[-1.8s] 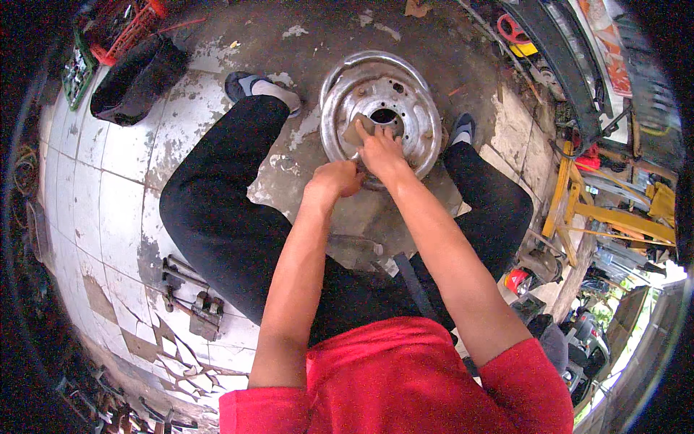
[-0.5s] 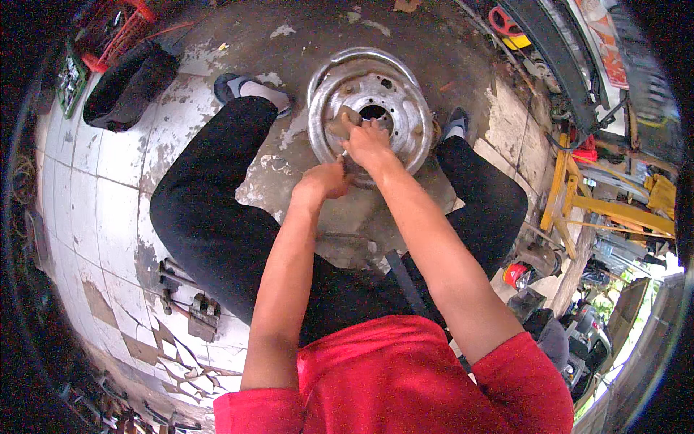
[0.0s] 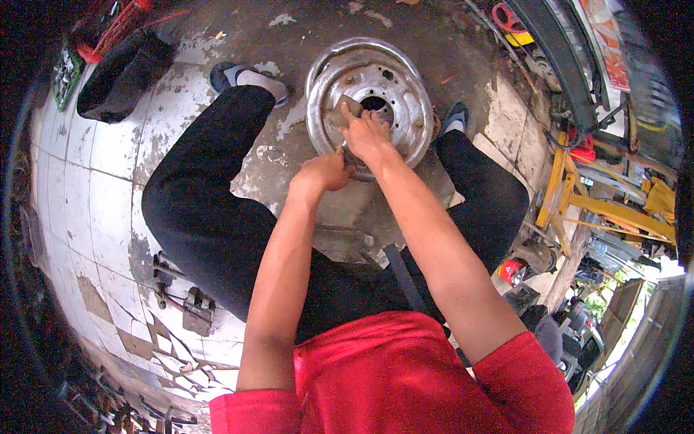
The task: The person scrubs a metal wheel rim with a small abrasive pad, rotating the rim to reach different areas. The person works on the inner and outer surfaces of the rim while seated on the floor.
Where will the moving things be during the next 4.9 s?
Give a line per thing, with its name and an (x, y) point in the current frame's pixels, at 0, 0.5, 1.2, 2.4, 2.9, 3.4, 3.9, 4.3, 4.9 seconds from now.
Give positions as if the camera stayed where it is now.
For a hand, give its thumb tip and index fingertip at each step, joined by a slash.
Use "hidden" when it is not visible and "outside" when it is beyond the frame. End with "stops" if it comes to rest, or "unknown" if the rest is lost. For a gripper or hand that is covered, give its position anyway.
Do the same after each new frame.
small brown abrasive pad: (345, 111) (347, 110) (347, 115) (347, 120) (350, 107) (346, 116) (349, 128) (349, 121) (349, 118)
left hand: (350, 169)/(340, 148) (350, 171)/(342, 152) (350, 171)/(343, 156) (352, 177)/(342, 166) (353, 171)/(344, 160) (354, 170)/(343, 161) (354, 172)/(344, 164) (352, 173)/(342, 164) (352, 175)/(343, 171)
right hand: (343, 133)/(345, 105) (342, 130)/(347, 103) (344, 135)/(348, 108) (343, 140)/(347, 112) (343, 126)/(347, 100) (346, 136)/(347, 109) (346, 146)/(349, 117) (346, 140)/(349, 114) (345, 136)/(349, 110)

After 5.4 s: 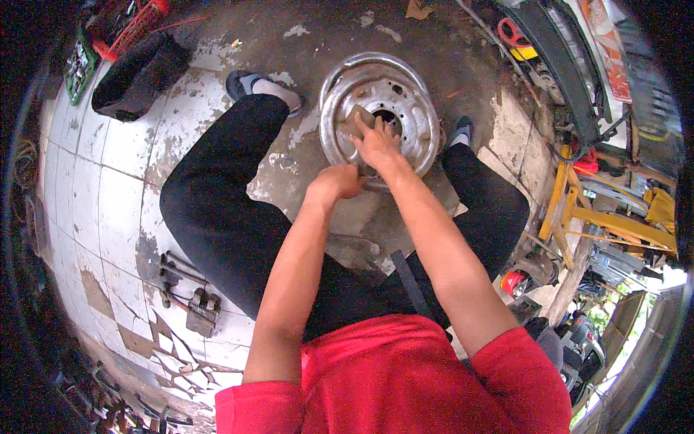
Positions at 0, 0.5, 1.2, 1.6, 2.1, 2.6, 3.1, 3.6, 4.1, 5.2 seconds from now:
small brown abrasive pad: (358, 120) (359, 129) (357, 128) (357, 130) (357, 132) (359, 132) (355, 136) (355, 133) (350, 138) (358, 137)
left hand: (360, 185)/(351, 184) (360, 187)/(352, 183) (356, 184)/(352, 182) (355, 186)/(350, 182) (357, 186)/(352, 184) (354, 186)/(349, 184) (356, 186)/(347, 188) (350, 186)/(347, 186) (345, 192)/(345, 190) (351, 189)/(347, 188)
right hand: (352, 141)/(358, 114) (352, 149)/(357, 123) (348, 147)/(355, 120) (352, 149)/(357, 122) (353, 154)/(358, 125) (352, 154)/(359, 124) (350, 159)/(356, 127) (350, 156)/(355, 124) (347, 160)/(351, 129) (352, 159)/(357, 129)

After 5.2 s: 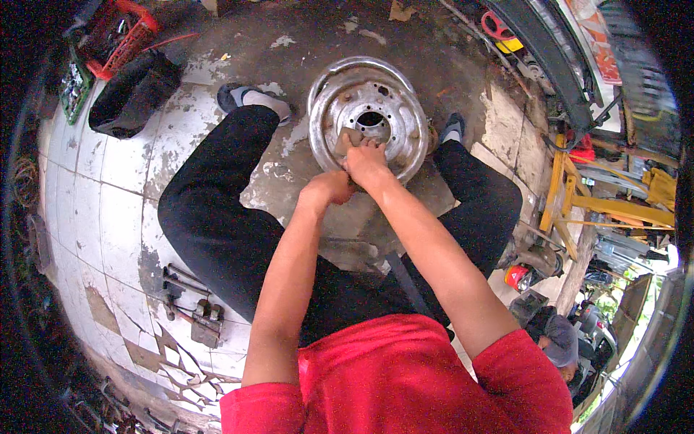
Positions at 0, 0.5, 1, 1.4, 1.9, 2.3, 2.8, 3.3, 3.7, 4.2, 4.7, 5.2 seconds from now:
left hand: (345, 192)/(341, 192) (348, 191)/(342, 190) (346, 191)/(344, 188) (347, 193)/(346, 190) (351, 191)/(343, 189) (352, 189)/(347, 186) (355, 187)/(348, 175) stops
right hand: (343, 163)/(346, 133) (343, 155)/(345, 126) (346, 151)/(347, 124) (347, 158)/(350, 129) (347, 151)/(348, 125) (347, 146)/(348, 122) (352, 145)/(348, 121) (347, 149)/(350, 123) (347, 156)/(349, 129) (347, 160)/(348, 135) (345, 152)/(346, 127) (344, 152)/(345, 126)

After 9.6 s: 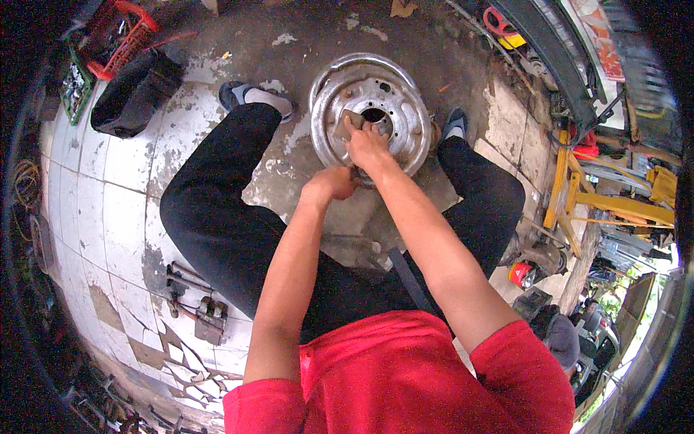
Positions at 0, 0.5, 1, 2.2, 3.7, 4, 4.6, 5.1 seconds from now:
small brown abrasive pad: (348, 124) (350, 132) (350, 139) (352, 137) (352, 137) (349, 127) (347, 124) (349, 130)
right hand: (346, 144)/(348, 118) (349, 153)/(350, 125) (348, 160)/(349, 132) (350, 158)/(349, 130) (347, 156)/(348, 129) (344, 148)/(346, 121) (343, 141)/(344, 117) (349, 150)/(348, 123)

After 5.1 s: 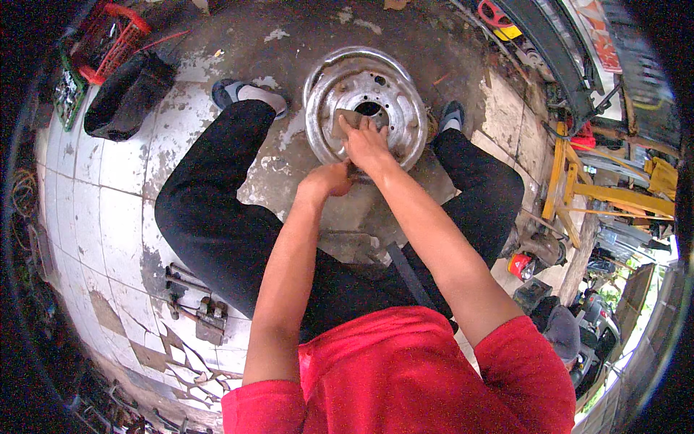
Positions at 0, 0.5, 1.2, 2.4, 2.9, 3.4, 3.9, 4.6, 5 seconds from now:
left hand: (342, 180)/(351, 164) (350, 179)/(350, 170) (343, 182)/(347, 171) (355, 179)/(348, 171) (350, 179)/(346, 171) (353, 183)/(347, 177) (356, 180)/(350, 176) (353, 182)/(350, 176) (352, 184)/(351, 172)

